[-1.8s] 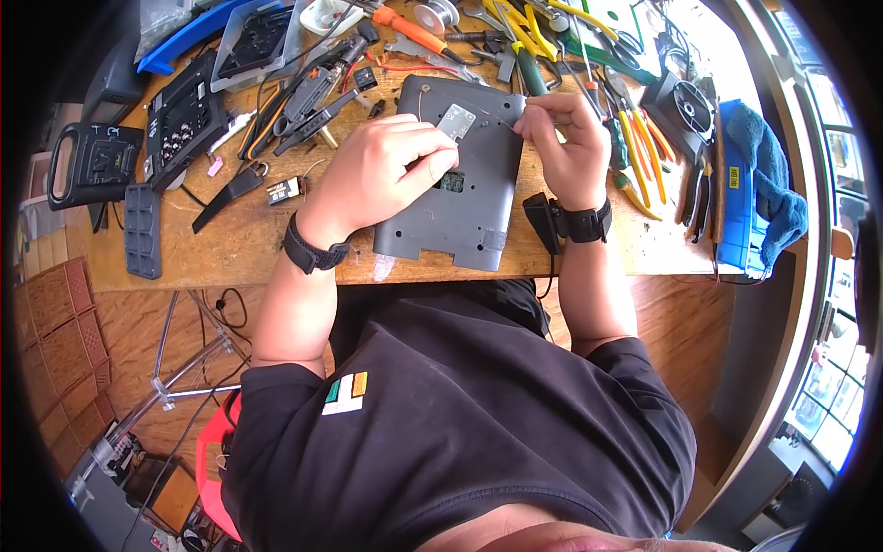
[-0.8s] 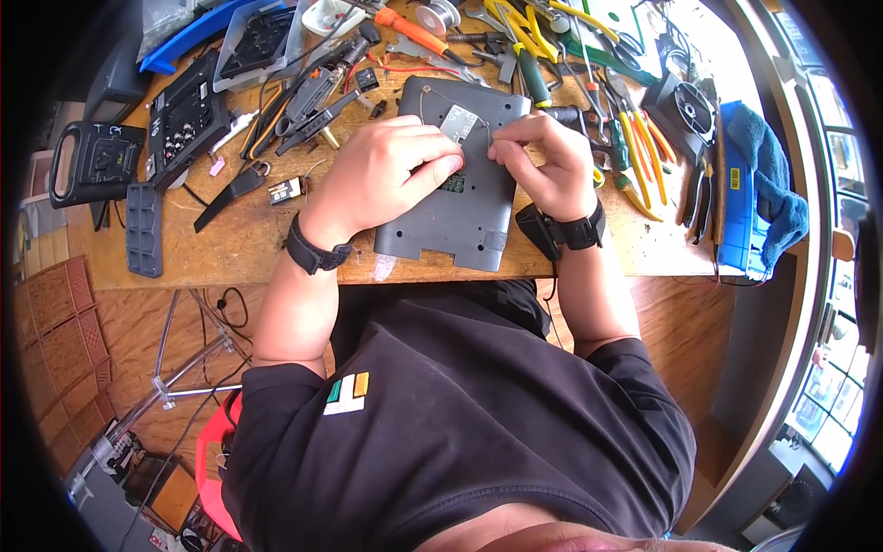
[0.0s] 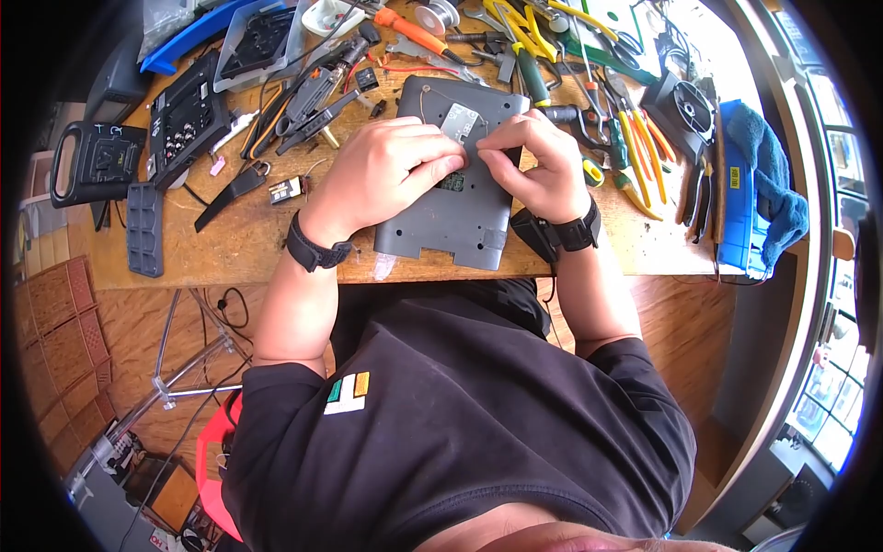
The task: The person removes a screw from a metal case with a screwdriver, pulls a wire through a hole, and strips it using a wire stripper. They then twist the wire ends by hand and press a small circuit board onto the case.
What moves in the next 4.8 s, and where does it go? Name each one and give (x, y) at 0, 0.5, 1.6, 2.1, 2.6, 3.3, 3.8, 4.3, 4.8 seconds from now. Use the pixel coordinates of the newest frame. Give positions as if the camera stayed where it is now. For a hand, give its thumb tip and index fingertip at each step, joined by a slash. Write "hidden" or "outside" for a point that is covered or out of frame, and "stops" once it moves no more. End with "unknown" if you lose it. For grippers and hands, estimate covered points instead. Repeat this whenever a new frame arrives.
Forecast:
left hand: (454, 164)/(451, 158) (453, 165)/(447, 160) (453, 155)/(456, 153) (452, 153)/(455, 150) (430, 134)/(432, 128) (441, 151)/(441, 150) (444, 162)/(444, 157) stops
right hand: (485, 157)/(486, 149) (490, 155)/(490, 146) (517, 114)/(520, 108) (521, 116)/(522, 112) (520, 116)/(520, 110) (511, 117)/(517, 113) (495, 150)/(500, 142) (474, 174)/(477, 165) (469, 168)/(474, 159)

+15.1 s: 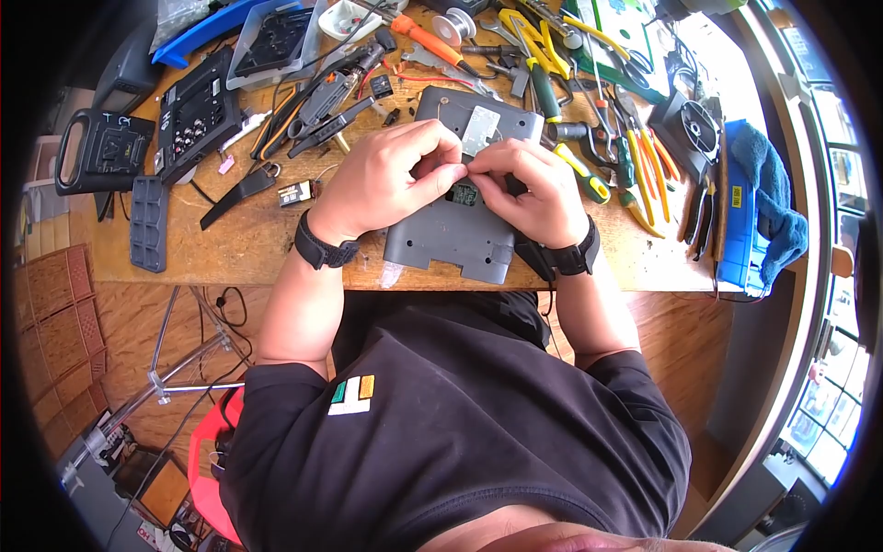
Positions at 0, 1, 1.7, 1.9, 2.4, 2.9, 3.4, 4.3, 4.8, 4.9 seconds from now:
thin wire with ring terminal: (439, 112) (437, 112) (437, 112) (437, 112) (437, 112) (438, 112) (463, 157) (441, 160) stops
left hand: (457, 170)/(444, 160) (455, 170)/(443, 161) (453, 168)/(444, 159) (453, 168)/(444, 159) (451, 168)/(444, 159) (452, 169)/(446, 160) (448, 170)/(441, 157) (422, 161)/(414, 156) stops
right hand: (479, 178)/(478, 169) (477, 183)/(481, 171) (478, 184)/(474, 174) (474, 185)/(475, 173) (470, 188)/(474, 179) (470, 189)/(470, 181) (470, 190)/(474, 183) (477, 195)/(478, 188) stops

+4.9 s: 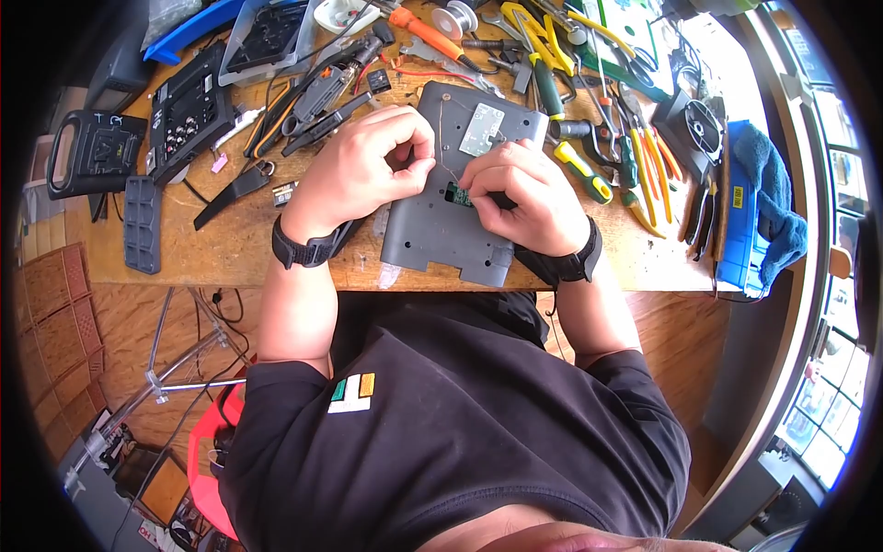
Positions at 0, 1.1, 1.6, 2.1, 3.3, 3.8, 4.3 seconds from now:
thin wire with ring terminal: (441, 160) (445, 164) (443, 155) (441, 144) (448, 122) stops
left hand: (425, 166)/(417, 155) (429, 165)/(420, 158) (430, 151)/(421, 142) (429, 134)/(420, 127) (428, 116)/(416, 103) (420, 118)/(429, 114) (414, 122)/(425, 117)
right hand: (474, 196)/(479, 193) (469, 203)/(470, 195) (470, 196)/(471, 189) (479, 184)/(483, 178) (507, 151)/(513, 138) (522, 166)/(515, 156) (521, 166)/(515, 157)

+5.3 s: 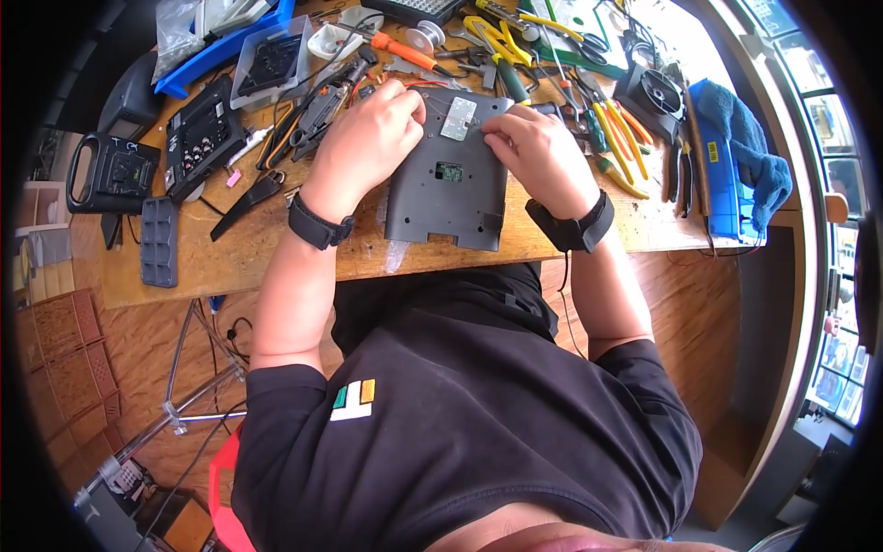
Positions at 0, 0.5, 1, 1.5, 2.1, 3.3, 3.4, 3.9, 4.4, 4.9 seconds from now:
thin wire with ring terminal: (433, 102) (435, 100) (435, 103) (441, 111) (441, 119) (441, 133) (442, 132) hidden hidden hidden
left hand: (413, 120)/(409, 117) (435, 116)/(410, 114) (436, 118)/(413, 114) (433, 117)/(422, 111) (433, 118)/(430, 110) (435, 116)/(413, 118) stops
right hand: (488, 139)/(490, 134) (483, 137)/(488, 132) (488, 138)/(494, 135) (485, 133)/(493, 133) (478, 136)/(488, 138) (451, 157)/(462, 144) (450, 155)/(462, 142) (460, 142)/(475, 138) (467, 137)/(482, 135) (469, 135)/(485, 135)

